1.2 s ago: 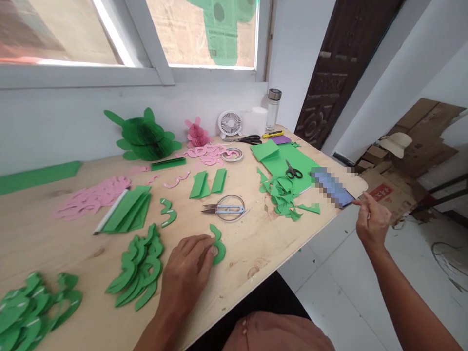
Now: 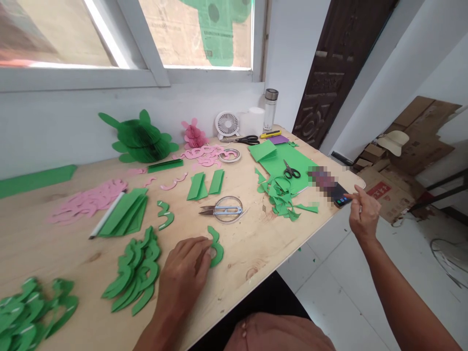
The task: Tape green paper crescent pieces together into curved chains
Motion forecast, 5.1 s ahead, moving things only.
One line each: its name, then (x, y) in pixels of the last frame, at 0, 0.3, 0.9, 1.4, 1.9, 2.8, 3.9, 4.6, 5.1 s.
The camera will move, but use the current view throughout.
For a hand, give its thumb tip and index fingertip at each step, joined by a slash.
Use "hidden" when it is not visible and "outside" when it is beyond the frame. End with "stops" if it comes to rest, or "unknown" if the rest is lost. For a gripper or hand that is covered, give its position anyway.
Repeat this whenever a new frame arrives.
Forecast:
left hand: (210, 252)/(214, 247) (210, 253)/(213, 247) (210, 252)/(213, 247) (210, 252)/(213, 247) (209, 252)/(213, 247) (204, 252)/(212, 249) (213, 280)/(221, 271) (202, 278)/(204, 292) (183, 281)/(192, 255)
right hand: (354, 201)/(355, 185) (347, 189)/(346, 174) (344, 185)/(342, 171) (355, 206)/(357, 192) (357, 208)/(361, 193) (217, 252)/(201, 235) (225, 242)/(211, 227) (225, 236)/(218, 232) (225, 234)/(224, 242)

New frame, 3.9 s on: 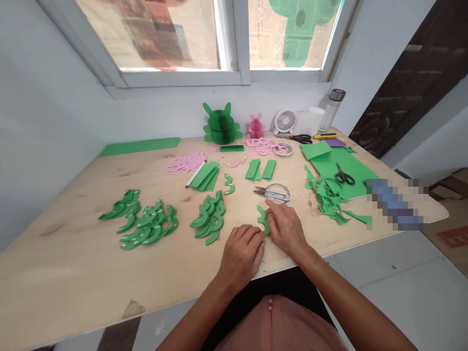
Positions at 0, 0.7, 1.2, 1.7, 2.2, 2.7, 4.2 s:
left hand: (261, 242)/(267, 239) (256, 236)/(253, 248) (241, 234)/(249, 218) (256, 239)/(261, 233) (261, 244)/(264, 227) (256, 237)/(261, 226) (255, 219)/(258, 222)
right hand: (272, 218)/(264, 203) (276, 212)/(268, 209) (277, 210)/(271, 218) (275, 212)/(269, 213) (270, 216)/(264, 217) (270, 215)/(264, 215) (270, 197)/(267, 190)

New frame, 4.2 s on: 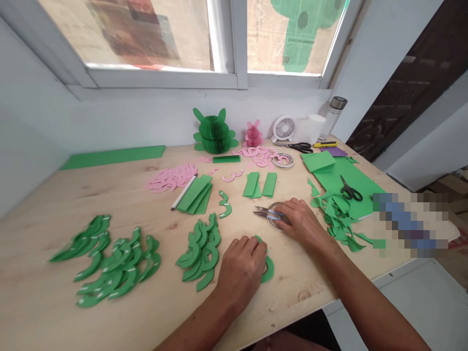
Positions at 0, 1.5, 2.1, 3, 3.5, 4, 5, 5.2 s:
blue-handled thread snips: (271, 214) (279, 208) (278, 209) (281, 212) stops
left hand: (261, 252)/(264, 254) (262, 251)/(263, 256) (264, 251)/(265, 255) (201, 288)/(204, 277) (244, 267)/(247, 259) (318, 285)/(327, 285) (336, 302)/(347, 306) (335, 303)/(347, 306)
right hand: (276, 221)/(272, 212) (280, 212)/(284, 212) (280, 212)/(278, 209) (294, 258)/(287, 251) (332, 266)/(322, 255) unknown

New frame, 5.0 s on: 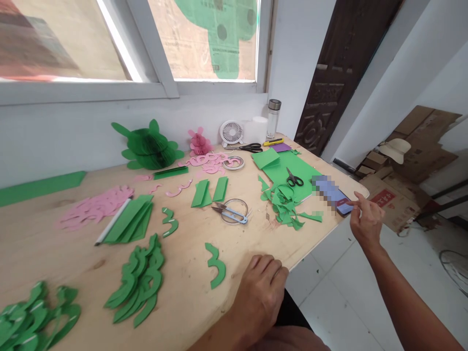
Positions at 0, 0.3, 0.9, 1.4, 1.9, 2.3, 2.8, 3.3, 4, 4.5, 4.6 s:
left hand: (280, 280)/(290, 279) (280, 281)/(290, 280) (287, 282)/(297, 278) (286, 282)/(296, 279) (288, 281)/(296, 278) (288, 281)/(296, 278) (287, 281)/(296, 278) (286, 281)/(298, 276) stops
right hand: (356, 207)/(355, 192) (361, 212)/(360, 198) (358, 201)/(359, 186) (343, 201)/(346, 182) (346, 199)/(344, 180) (343, 199)/(339, 181) (337, 202)/(344, 181) (360, 214)/(358, 197) (358, 218)/(352, 201) stops

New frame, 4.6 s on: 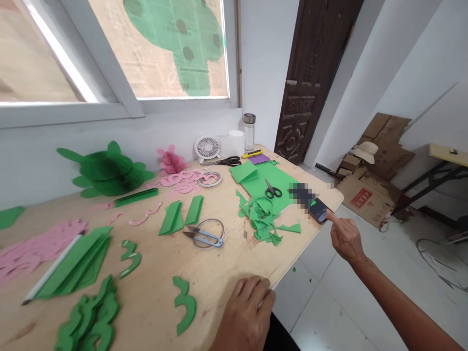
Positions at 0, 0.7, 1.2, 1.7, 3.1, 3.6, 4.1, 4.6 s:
left hand: (265, 305)/(277, 299) (265, 305)/(277, 301) (264, 304)/(276, 301) (264, 303)/(276, 303) (264, 305)/(275, 303) (266, 305)/(275, 304) (265, 304)/(273, 305) (267, 312)/(276, 310)
right hand: (333, 227)/(327, 212) (334, 227)/(330, 211) (334, 226)/(331, 210) (334, 227)/(331, 211) (333, 227)/(329, 211) (333, 227)/(330, 211) (333, 227)/(330, 211) (339, 224)/(340, 206)

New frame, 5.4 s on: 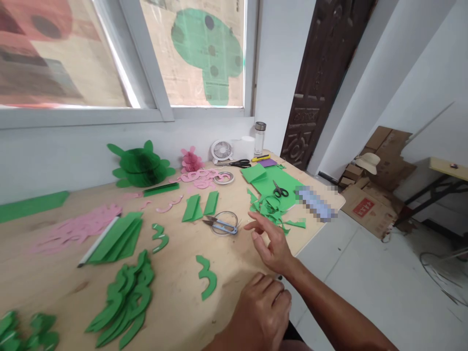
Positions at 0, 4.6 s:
right hand: (254, 236)/(249, 214) (325, 203)/(321, 189)

